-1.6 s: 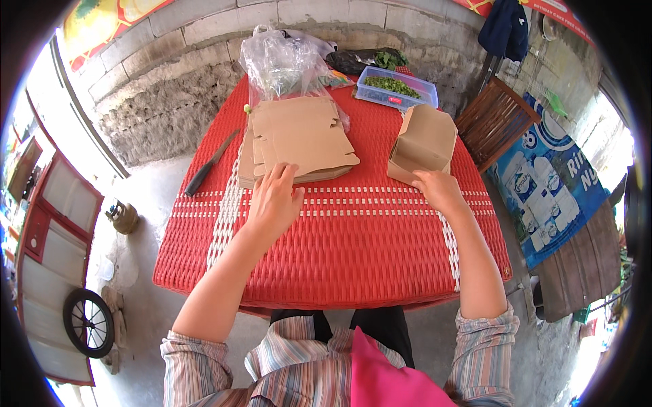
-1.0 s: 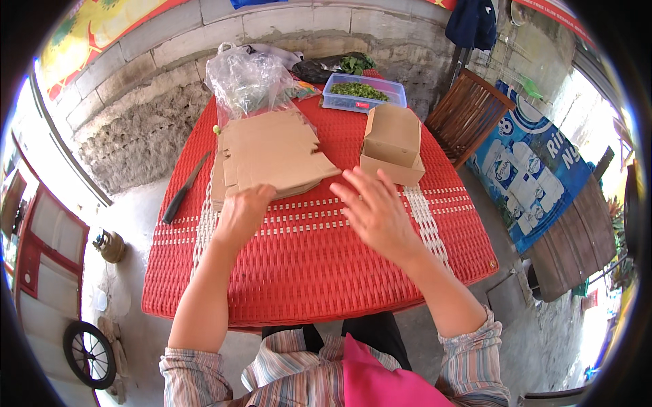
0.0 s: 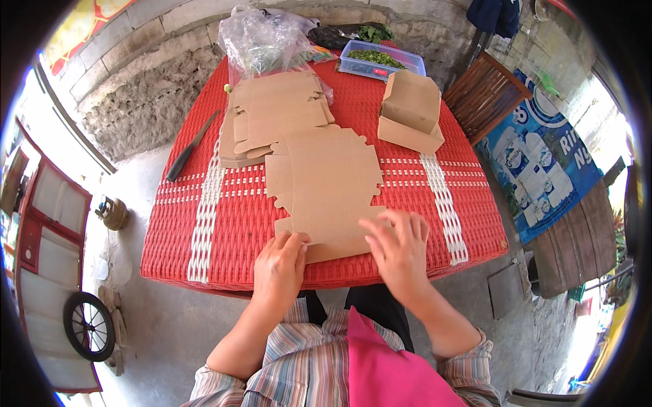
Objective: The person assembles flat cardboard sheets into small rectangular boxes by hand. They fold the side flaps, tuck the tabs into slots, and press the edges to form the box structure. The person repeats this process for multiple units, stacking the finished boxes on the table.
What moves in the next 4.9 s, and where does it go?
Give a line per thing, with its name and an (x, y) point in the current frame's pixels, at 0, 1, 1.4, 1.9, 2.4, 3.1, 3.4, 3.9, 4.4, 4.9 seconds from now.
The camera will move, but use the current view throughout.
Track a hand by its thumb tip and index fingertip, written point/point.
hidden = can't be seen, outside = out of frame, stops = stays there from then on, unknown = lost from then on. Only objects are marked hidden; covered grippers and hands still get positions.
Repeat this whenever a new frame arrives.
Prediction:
brown die-cut cardboard box blank: (324, 195) (328, 199) (329, 197) (331, 195) (333, 196) (333, 197) (335, 199) (343, 238) (342, 215) (341, 214)
left hand: (303, 246)/(304, 241) (305, 290)/(311, 266) (286, 289)/(292, 264) (290, 262)/(286, 253) (296, 270)/(298, 259) (299, 271)/(305, 263) (303, 280)/(306, 275) (308, 326)/(312, 297) (309, 250)/(281, 210) (310, 251)/(291, 200)
right hand: (364, 244)/(367, 227) (350, 284)/(348, 263) (378, 270)/(377, 254) (371, 257)/(379, 250) (371, 263)/(372, 249) (375, 268)/(368, 255) (394, 254)/(394, 249) (404, 281)/(389, 266) (390, 240)/(412, 201) (382, 235)/(396, 198)

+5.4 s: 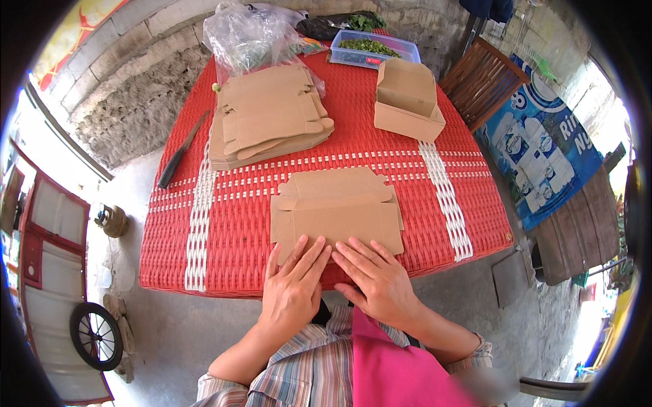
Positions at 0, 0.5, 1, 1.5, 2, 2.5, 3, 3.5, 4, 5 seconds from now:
brown die-cut cardboard box blank: (337, 214) (338, 219) (337, 221) (335, 233) (339, 276) (337, 239) (330, 222) (327, 230) (325, 227) (328, 225)
left hand: (321, 281)/(326, 249) (322, 299)/(324, 257) (289, 303)/(295, 266) (290, 284)/(280, 262) (295, 314)/(315, 300) (305, 281)/(291, 272) (302, 264)/(281, 255) (293, 270)/(286, 268) (289, 267)/(256, 219) (303, 300)/(313, 270)
right hand: (341, 286)/(336, 253) (346, 291)/(342, 264) (383, 277)/(382, 260) (394, 267)/(405, 242) (386, 299)/(366, 290) (379, 265)/(387, 251) (369, 267)/(371, 252) (377, 257)/(387, 243) (369, 246)/(392, 192) (347, 285)/(339, 268)

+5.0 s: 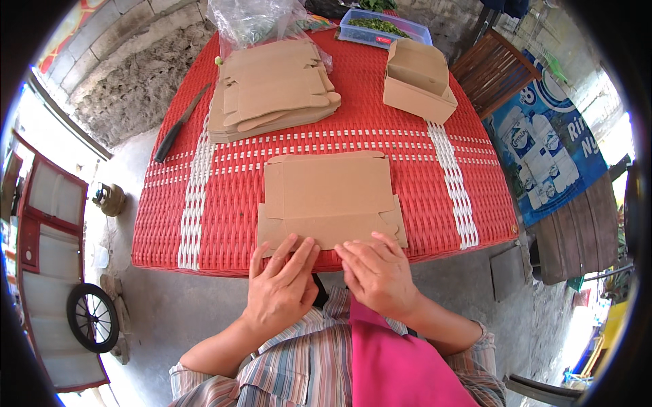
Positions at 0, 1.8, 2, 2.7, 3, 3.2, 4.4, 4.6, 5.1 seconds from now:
brown die-cut cardboard box blank: (330, 201) (326, 178) (328, 172) (328, 172) (329, 172) (330, 173) (314, 194) (313, 195) (306, 194)
left hand: (301, 281)/(312, 249) (293, 214)/(257, 173) (297, 215)/(251, 158) (316, 252)/(321, 230) (300, 255)/(307, 232) (283, 255)/(288, 232) (348, 273)/(331, 230) (347, 273)/(332, 237) (340, 234)/(328, 219)
right hand: (348, 266)/(340, 248) (386, 201)/(393, 182) (388, 199)/(402, 170) (329, 270)/(337, 233) (346, 260)/(355, 230) (382, 242)/(388, 224) (365, 266)/(371, 241) (386, 267)/(386, 245) (388, 235)/(397, 237)

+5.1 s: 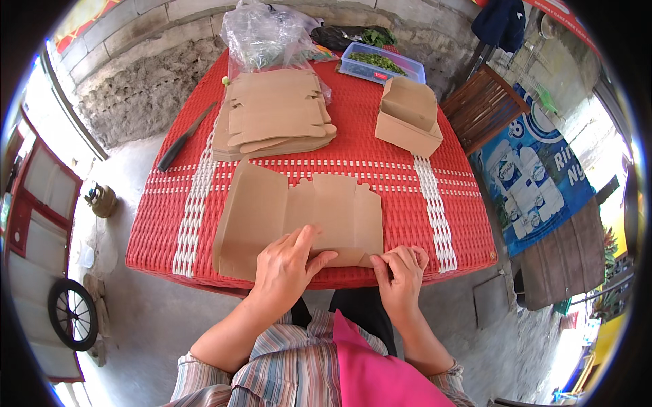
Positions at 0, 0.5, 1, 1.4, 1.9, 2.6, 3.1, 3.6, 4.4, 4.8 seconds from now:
brown die-cut cardboard box blank: (300, 217) (299, 221) (298, 228) (296, 229) (296, 224) (305, 219) (307, 223) (309, 219) stops
left hand: (328, 255)/(318, 241) (324, 275)/(340, 251) (339, 303)/(344, 268) (338, 301)/(342, 270) (307, 298)/(316, 268) (309, 294)/(305, 251) (309, 299)/(326, 289) (316, 276)/(325, 256) (332, 248)/(316, 242) (332, 248)/(320, 236)
right hand: (372, 259)/(380, 261) (369, 281)/(364, 265) (362, 297)/(362, 269) (361, 298)/(359, 270) (376, 285)/(375, 268) (369, 268)/(388, 232) (368, 286)/(363, 276) (361, 268)/(360, 258) (359, 252)/(358, 226) (338, 279)/(344, 254)

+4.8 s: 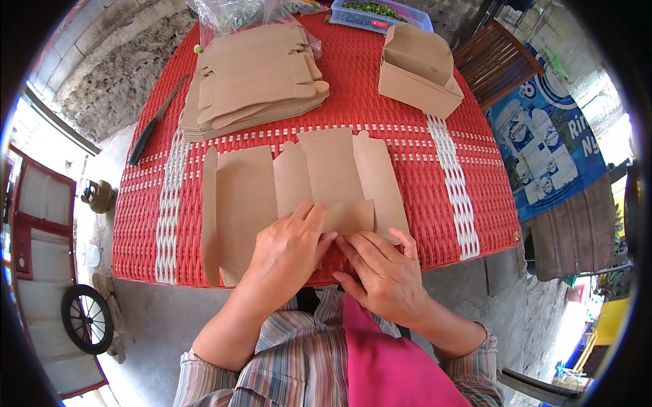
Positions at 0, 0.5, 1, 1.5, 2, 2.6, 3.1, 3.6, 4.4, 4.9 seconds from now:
brown die-cut cardboard box blank: (298, 195) (298, 199) (291, 202) (299, 210) (299, 209) (297, 205) (299, 207) (297, 210) (288, 198) (285, 195)
left hand: (332, 235)/(316, 222) (321, 236)/(314, 186) (308, 281)/(293, 233) (296, 279)/(295, 252) (295, 270)/(289, 257) (292, 263)/(290, 256) (276, 268)/(280, 249) (251, 291)/(244, 264) (243, 261)/(233, 257) (240, 258)/(231, 250)
right hand: (341, 272)/(347, 241) (349, 254)/(352, 237) (327, 262)/(331, 240) (323, 276)/(324, 263) (315, 251)/(323, 242) (319, 253)/(321, 243) (316, 282)/(297, 261) (298, 290)/(287, 265) (285, 257)/(295, 252) (283, 256)/(286, 242)

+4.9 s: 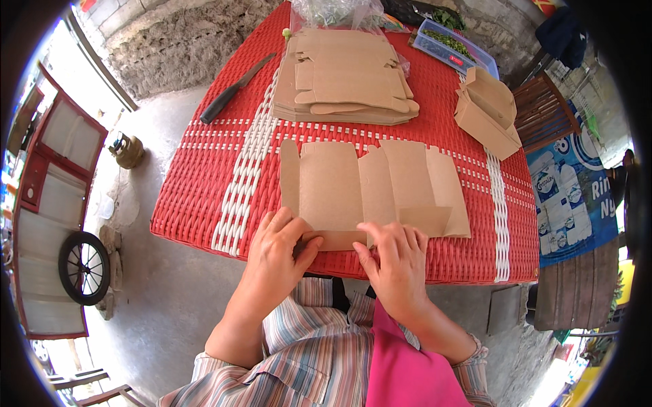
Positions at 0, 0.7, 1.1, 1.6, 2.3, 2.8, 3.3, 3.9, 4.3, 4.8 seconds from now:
brown die-cut cardboard box blank: (375, 193) (377, 195) (377, 197) (377, 195) (384, 194) (336, 223) (343, 219) (347, 229) (346, 226) (348, 221)
left hand: (313, 242)/(307, 233) (311, 272)/(313, 247) (290, 272)/(299, 250) (284, 252)/(286, 243) (293, 229)/(286, 219) (359, 319)/(365, 314) (373, 297)/(383, 264) (376, 298)/(388, 278) (392, 277)/(390, 272) (383, 269)/(383, 263)
right hand: (359, 248)/(366, 236) (339, 280)/(337, 247) (344, 275)/(347, 249) (346, 269)/(347, 247) (351, 273)/(353, 241) (383, 312)/(370, 290) (430, 260)/(420, 248) (431, 275)/(437, 269) (423, 280)/(424, 264) (428, 282)/(428, 260)

